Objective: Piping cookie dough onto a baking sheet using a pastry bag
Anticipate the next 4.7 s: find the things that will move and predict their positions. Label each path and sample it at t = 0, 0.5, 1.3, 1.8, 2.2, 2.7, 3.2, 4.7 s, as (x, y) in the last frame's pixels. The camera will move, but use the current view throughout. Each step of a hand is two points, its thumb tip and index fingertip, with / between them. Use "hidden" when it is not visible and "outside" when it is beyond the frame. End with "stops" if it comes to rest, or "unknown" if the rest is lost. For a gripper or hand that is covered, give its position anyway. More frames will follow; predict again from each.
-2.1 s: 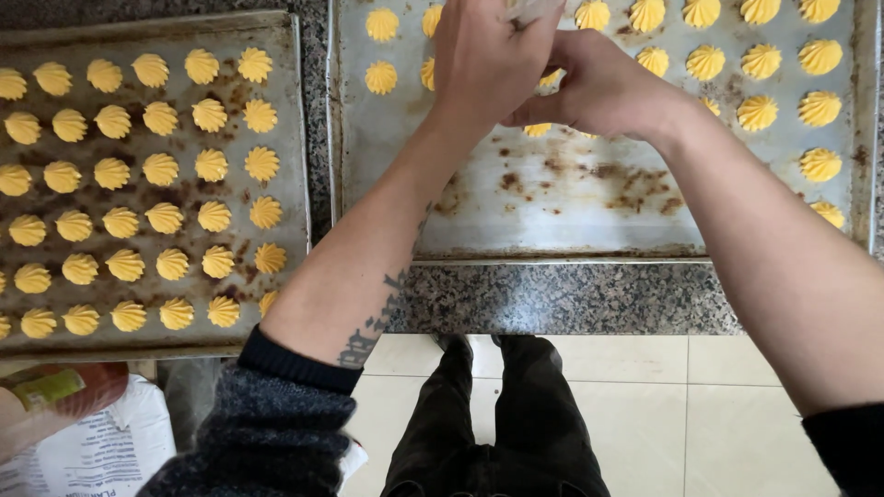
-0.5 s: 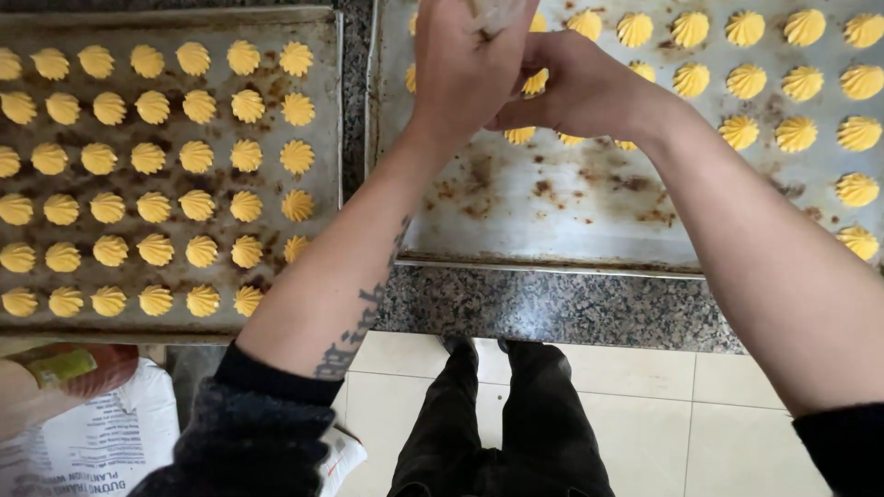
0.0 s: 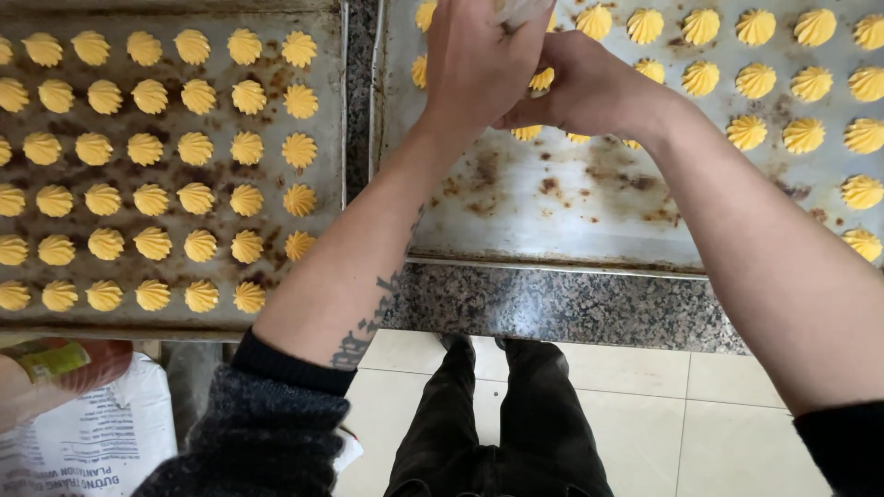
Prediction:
clear plastic pastry bag of yellow dough: (517, 14) (513, 17) (465, 10) (431, 5) (440, 19) (444, 14) (448, 11) outside
left hand: outside/(511, 13) (526, 13)/(485, 28) outside/(467, 20) unknown
right hand: (499, 118)/(493, 94) (501, 120)/(492, 96) (493, 98)/(484, 72) (437, 114)/(430, 86) (442, 121)/(432, 94) (447, 117)/(436, 93) (446, 115)/(435, 89) unknown

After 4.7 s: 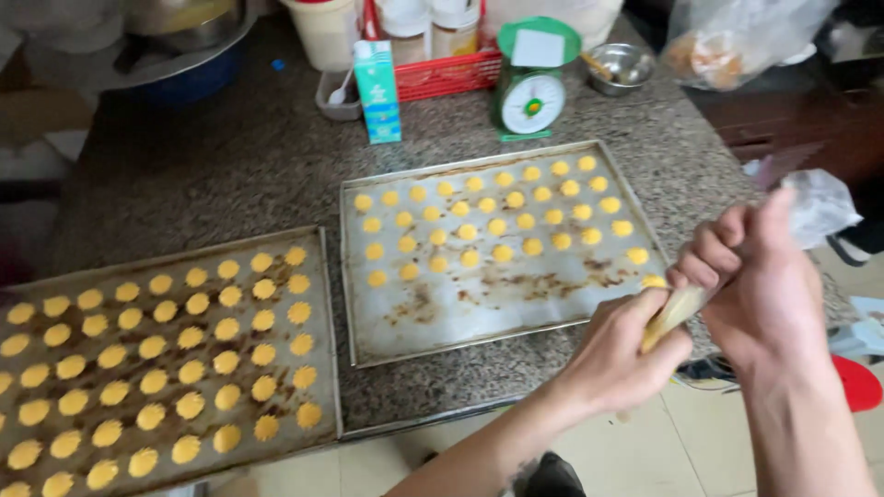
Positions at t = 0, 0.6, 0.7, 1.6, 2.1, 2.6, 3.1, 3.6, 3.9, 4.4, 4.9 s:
clear plastic pastry bag of yellow dough: (698, 293) outside outside (679, 227) (639, 167) (620, 197) (617, 202) (620, 201) (621, 201) (622, 201) (597, 199)
left hand: (679, 340)/(682, 330) outside/(860, 350) outside/(860, 341) (717, 255)/(684, 207) (669, 163)/(659, 199) (642, 196)/(618, 216) (624, 209)/(611, 221) (637, 196)/(619, 202) (638, 195)/(620, 206) (642, 194)/(622, 203) (621, 186)/(616, 195)
right hand: (800, 181)/(740, 249) outside outside (702, 192)/(676, 230) (638, 234)/(626, 205) (613, 257)/(608, 241) (608, 259)/(607, 244) (610, 257)/(612, 244) (608, 256)/(620, 245) (610, 255)/(619, 244) (593, 254)/(596, 239)

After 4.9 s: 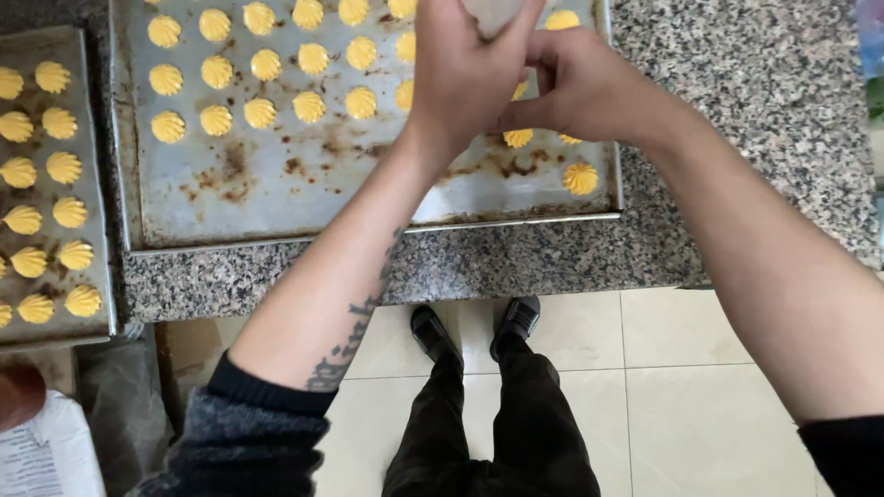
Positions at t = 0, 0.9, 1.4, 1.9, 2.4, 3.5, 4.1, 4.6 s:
clear plastic pastry bag of yellow dough: (495, 17) (497, 39) (497, 41) (489, 36) (417, 42) (437, 48) (436, 49) (335, 39)
left hand: outside/(517, 10) (523, 20)/(475, 49) (517, 25)/(472, 48) (509, 23)/(462, 44) (449, 12)/(421, 34) (451, 37)/(413, 57) (447, 39)/(415, 59) (369, 12)/(338, 44)
right hand: (488, 122)/(496, 96) (488, 134)/(486, 110) (486, 134)/(491, 119) (485, 132)/(494, 112) (427, 138)/(429, 118) (435, 136)/(444, 121) (437, 136)/(449, 116) (368, 122)/(362, 105)

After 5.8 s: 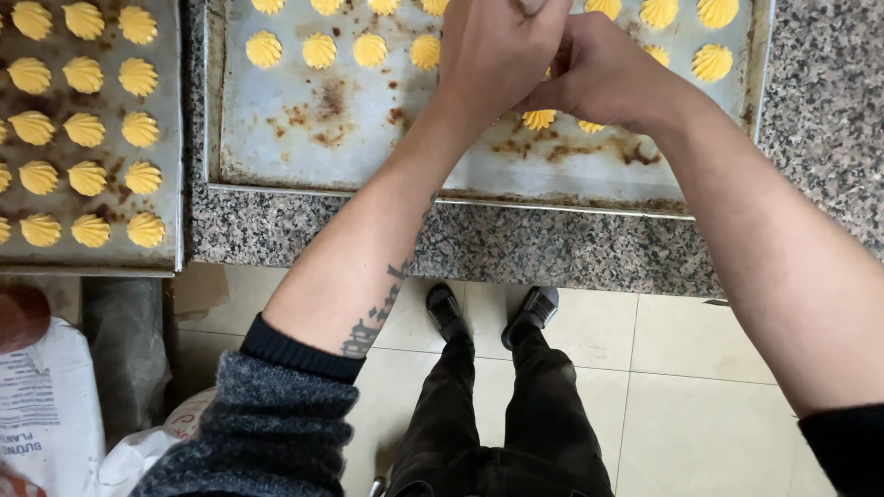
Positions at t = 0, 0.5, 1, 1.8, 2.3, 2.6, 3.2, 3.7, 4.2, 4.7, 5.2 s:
clear plastic pastry bag of yellow dough: (532, 7) (531, 8) outside outside outside outside (648, 288) (403, 122) outside outside (472, 15)
left hand: outside/(509, 19) outside/(509, 23) outside outside outside outside (630, 276)/(616, 343) (399, 245)/(423, 38) outside/(439, 13) outside (493, 5)/(443, 18)
right hand: (508, 105)/(525, 91) (506, 104)/(517, 87) (567, 19)/outside outside unknown

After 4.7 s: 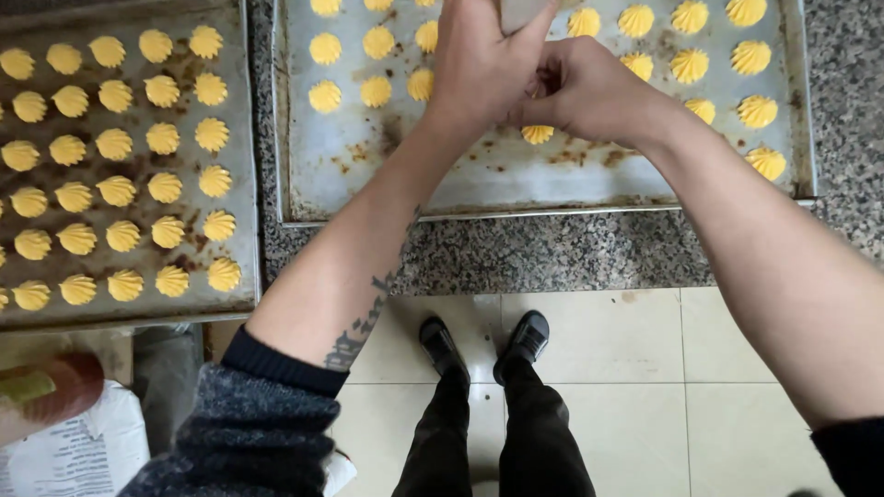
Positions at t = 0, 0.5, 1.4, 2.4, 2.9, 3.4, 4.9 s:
clear plastic pastry bag of yellow dough: (519, 17) (520, 34) (522, 35) (435, 19) (464, 43) (464, 45) (410, 50)
left hand: outside (542, 21)/(498, 38) (535, 13)/(504, 42) (465, 7)/(447, 51) (489, 24)/(444, 62) (470, 19)/(436, 45) unknown
right hand: (503, 117)/(525, 106) (498, 118)/(518, 110) (504, 119)/(516, 110) (446, 110)/(463, 94) (464, 126)/(470, 111) (462, 126)/(467, 113) (416, 130)/(427, 123)

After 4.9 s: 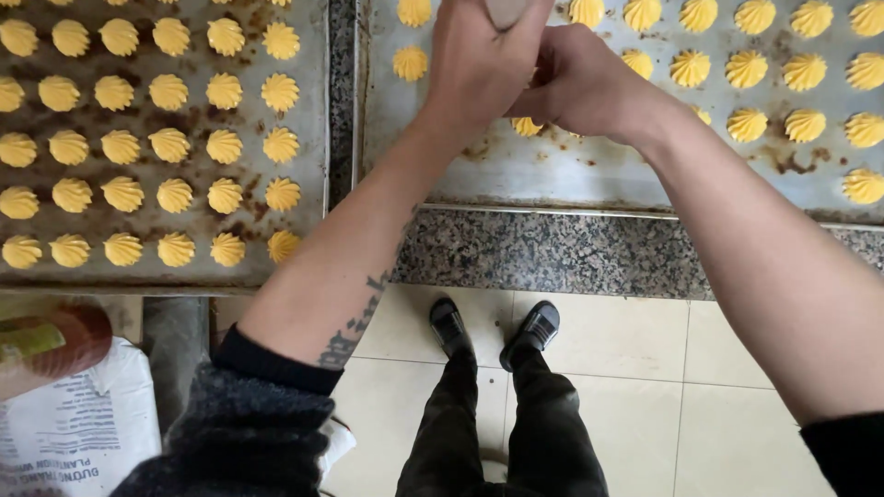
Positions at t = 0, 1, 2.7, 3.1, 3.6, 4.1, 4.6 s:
clear plastic pastry bag of yellow dough: (507, 14) (511, 18) (436, 26) (434, 24) (430, 21) (562, 70) (825, 169)
right hand: (497, 105)/(510, 99) (500, 105)/(512, 99) (433, 108)/(429, 96) (430, 105)/(430, 92) (428, 101)/(426, 85) (453, 40)/(433, 8) outside/(826, 25)

